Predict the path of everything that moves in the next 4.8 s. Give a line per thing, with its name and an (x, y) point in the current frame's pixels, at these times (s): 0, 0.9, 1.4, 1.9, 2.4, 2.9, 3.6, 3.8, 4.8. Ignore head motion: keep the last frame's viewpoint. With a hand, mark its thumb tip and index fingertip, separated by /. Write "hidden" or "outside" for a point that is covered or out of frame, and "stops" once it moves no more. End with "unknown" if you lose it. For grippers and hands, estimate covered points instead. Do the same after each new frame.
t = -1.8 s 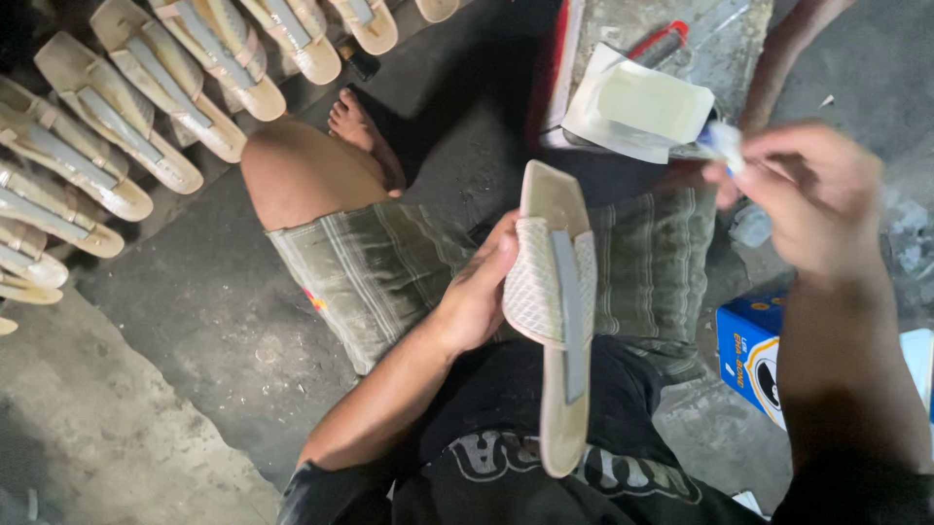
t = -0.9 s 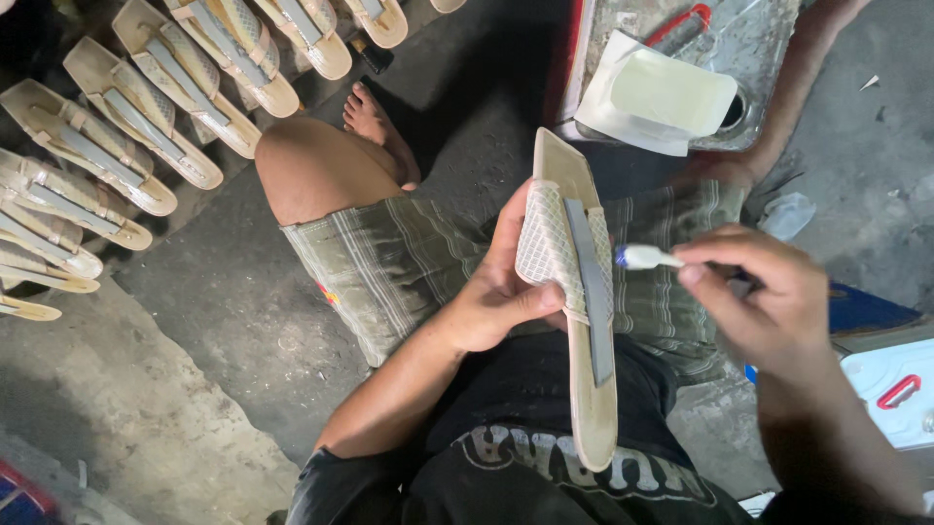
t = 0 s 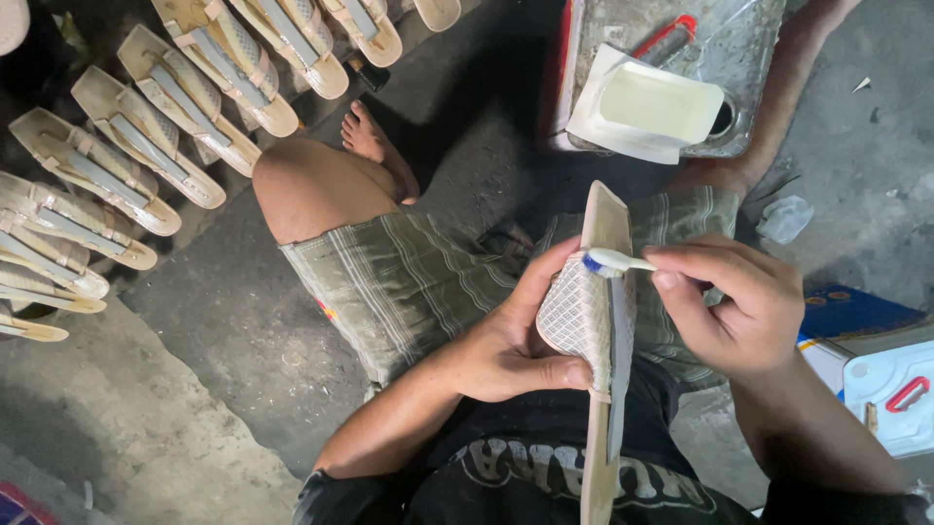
white and blue toothbrush: (645, 265) (693, 108) (672, 240) (649, 296) (651, 269) (641, 317) (653, 321) (650, 327) (648, 316)
pink sandal with woven strap: (598, 343) (557, 297) (581, 304) (595, 324) (601, 334) (575, 298) (560, 278) (556, 272) (553, 241)
left hand: (584, 377)/(579, 240) (538, 277)/(515, 206) (572, 321)/(540, 206) (589, 349)/(569, 221) (593, 356)/(583, 233) (575, 318)/(540, 200) (569, 309)/(511, 204) (567, 304)/(505, 201) (575, 252)/(582, 213)
right hand: (658, 269)/(657, 253) (694, 111)/(694, 103) (686, 250)/(678, 227) (656, 292)/(660, 278) (664, 267)/(668, 255) (650, 311)/(659, 298) (666, 316)/(670, 305) (662, 324)/(670, 311) (632, 312)/(648, 297)

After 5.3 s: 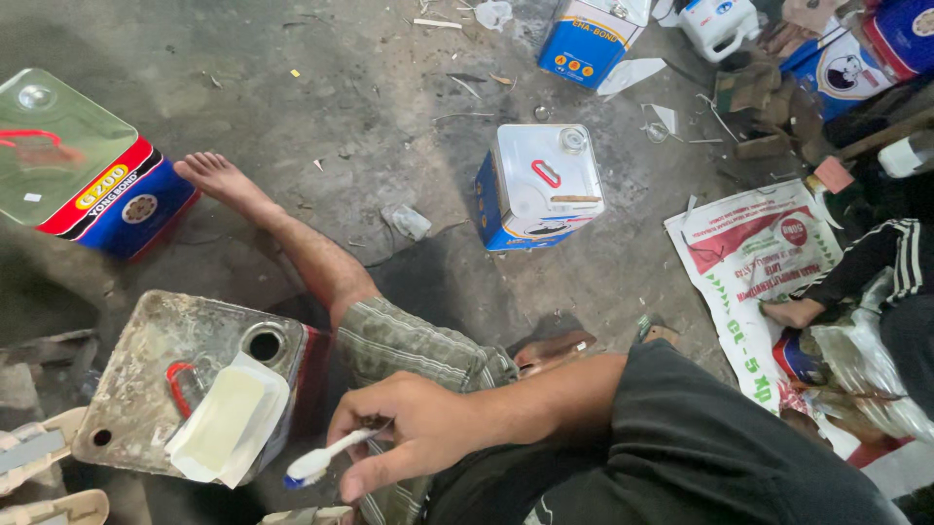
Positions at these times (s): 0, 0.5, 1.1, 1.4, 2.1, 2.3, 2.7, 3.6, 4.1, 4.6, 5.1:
white and blue toothbrush: (341, 445) (304, 405) (256, 388) (322, 414) (384, 521) (388, 523) outside (347, 503) (364, 512) (367, 491) (262, 383)
right hand: (353, 489)/(345, 450) (346, 395)/(319, 394) (284, 376)/(275, 373) (345, 408)/(323, 411) (397, 512)/(376, 516) (402, 512)/(381, 513) (393, 521)/(378, 521) (357, 495)/(342, 492) (366, 496)/(350, 502) (362, 475)/(341, 485) (265, 378)/(260, 375)

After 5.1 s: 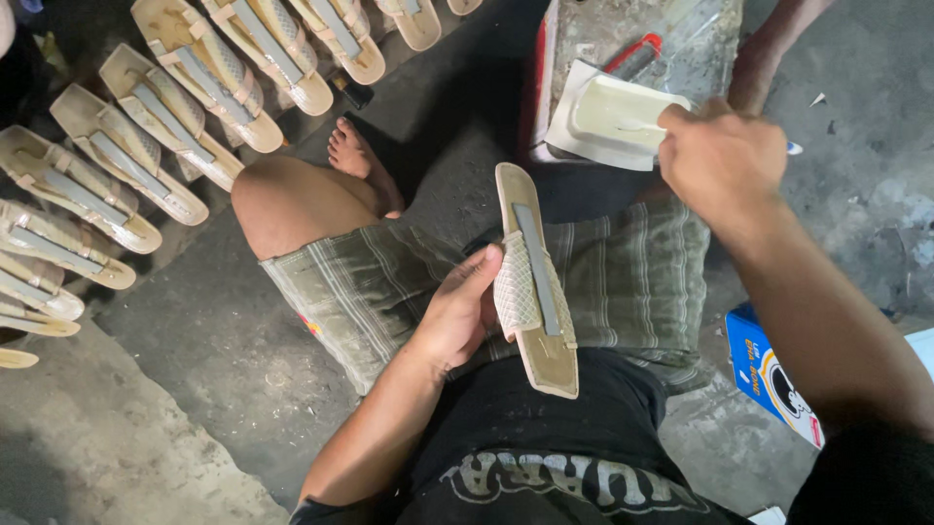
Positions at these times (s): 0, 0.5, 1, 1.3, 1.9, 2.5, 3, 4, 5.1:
white and blue toothbrush: (660, 128) (620, 270) (606, 313) (603, 285) (644, 122) (597, 294) (609, 313) (611, 249) (735, 109)
pink sandal with woven strap: (534, 280) (552, 262) (560, 265) (564, 265) (524, 252) (548, 244) (545, 240) (554, 259) (607, 222)
left hand: (492, 251)/(524, 256) (525, 281)/(537, 276) (534, 289)/(548, 285) (537, 285)/(551, 283) (480, 271)/(505, 245) (526, 301)/(534, 264) (530, 302)/(537, 259) (501, 312)/(532, 265) (546, 325)/(524, 260)
right hand: (670, 131)/(669, 123) (638, 279)/(633, 258) (618, 306)/(621, 294) (618, 290)/(624, 277) (654, 116)/(651, 108) (620, 294)/(615, 277) (616, 312)/(620, 301) (629, 258)/(631, 245) (702, 181)/(657, 150)

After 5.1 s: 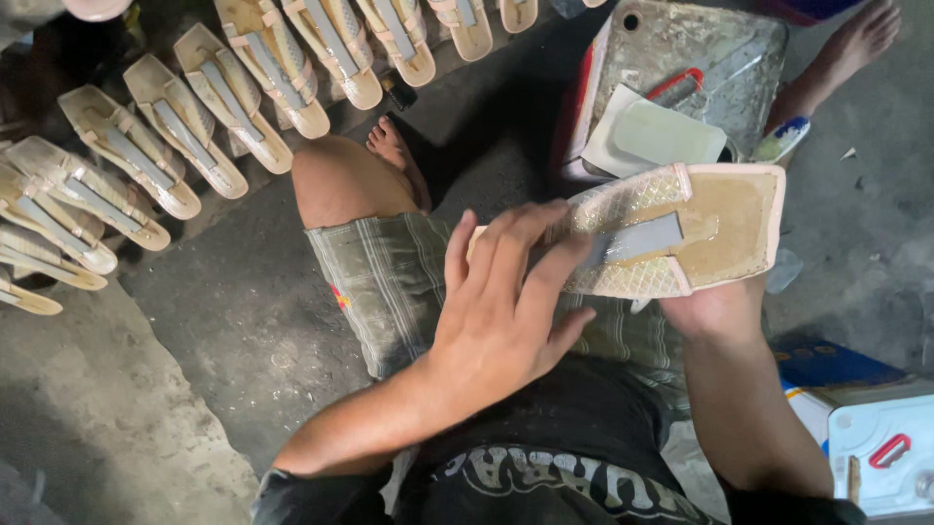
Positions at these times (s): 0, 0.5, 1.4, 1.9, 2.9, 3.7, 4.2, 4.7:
white and blue toothbrush: (773, 149) (718, 223) (791, 260) (762, 257) (639, 277) (736, 202) (627, 264) (637, 255)
pink sandal with woven strap: (642, 236) (388, 131) (34, 10) (73, 69) stops
pink sandal with woven strap: (93, 7) (93, 7) (93, 7) outside (568, 222) (550, 199) (590, 208) (591, 211)
left hand: (572, 325)/(567, 254) (418, 224)/(301, 175) outside outside (557, 215)/(549, 152) (575, 260)/(516, 171) (603, 288)/(585, 254) (603, 289)/(588, 262)
right hand: (735, 211)/(694, 178) (710, 211)/(696, 216) (754, 233)/(749, 233) (730, 243)/(732, 245) (594, 328)/(627, 276) (742, 204)/(740, 191) (640, 286)/(639, 265) (649, 273)/(656, 257)

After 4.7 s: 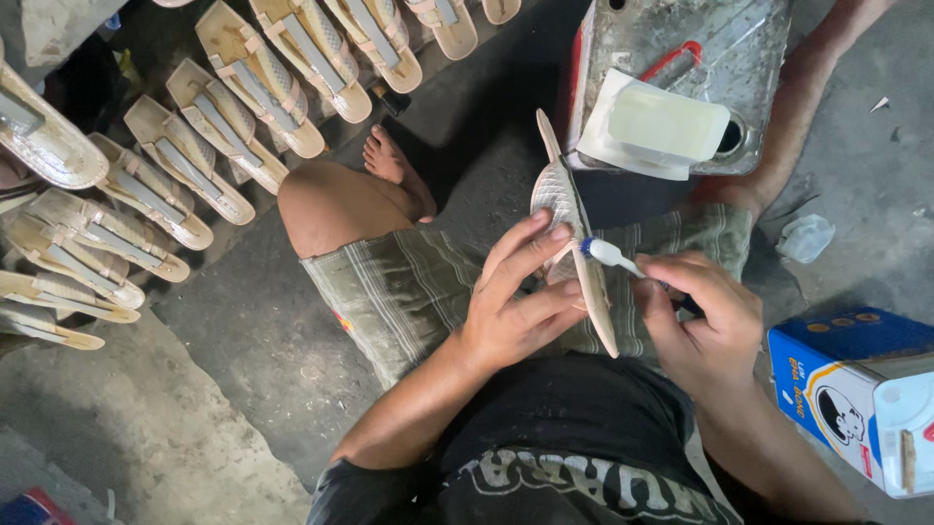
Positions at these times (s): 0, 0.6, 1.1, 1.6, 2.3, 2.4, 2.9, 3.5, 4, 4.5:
white and blue toothbrush: (630, 265) (633, 311) (636, 326) (649, 320) (678, 329) (715, 347) (728, 140) (656, 287) (646, 315) (658, 277)
pink sandal with woven strap: (572, 230) (598, 265) (607, 282) (608, 305) (619, 368) (618, 363) (615, 375) (591, 313) (599, 328) (606, 341)
left hand: (598, 303)/(575, 283) (618, 338)/(579, 279) (624, 352)/(579, 258) (613, 390)/(590, 257) (593, 397)/(607, 268) (585, 366)/(598, 264) (575, 395)/(587, 287) (579, 337)/(560, 218) (592, 364)/(573, 239) (594, 385)/(592, 250)
right hand: (645, 283)/(649, 267) (642, 311)/(651, 297) (646, 325)/(655, 312) (661, 311)/(669, 301) (691, 323)/(690, 313) (717, 319)/(711, 303) (724, 140)/(727, 138) (672, 287)/(670, 271) (656, 308)/(660, 295) (677, 277)/(679, 262)

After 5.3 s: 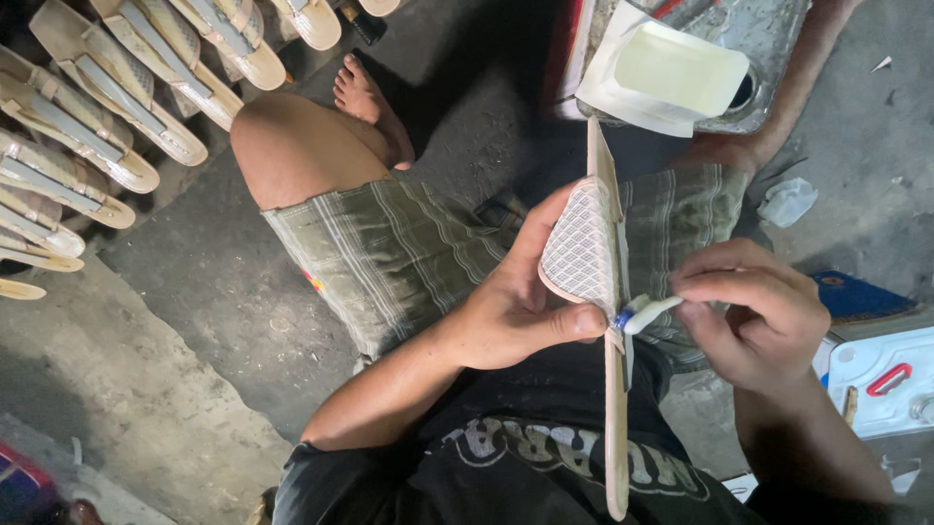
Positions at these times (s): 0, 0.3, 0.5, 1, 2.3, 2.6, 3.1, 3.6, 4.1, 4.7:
white and blue toothbrush: (663, 305) (656, 296) (700, 220) (749, 125) (653, 291) (657, 284) (682, 401) (842, 265) (827, 262) (665, 288)
pink sandal with woven strap: (600, 299) (599, 293) (579, 270) (550, 237) (581, 229) (585, 231) (551, 175) (591, 181) (596, 173) (665, 60)
left hand: (599, 325)/(584, 187) (596, 323)/(571, 190) (571, 283)/(537, 169) (539, 228)/(512, 152) (580, 265)/(525, 151) (582, 269)/(531, 154) (552, 202)/(482, 119) (566, 211)/(627, 132) (579, 199)/(652, 130) (631, 154)/(702, 120)
right hand: (677, 289)/(687, 276) (670, 292)/(676, 278) (702, 218)/(704, 205) (754, 128)/(759, 124) (665, 292)/(671, 279) (664, 286)/(675, 273) (631, 326)/(674, 311) (747, 249)/(743, 235) (731, 257)/(734, 243) (601, 296)/(605, 253)

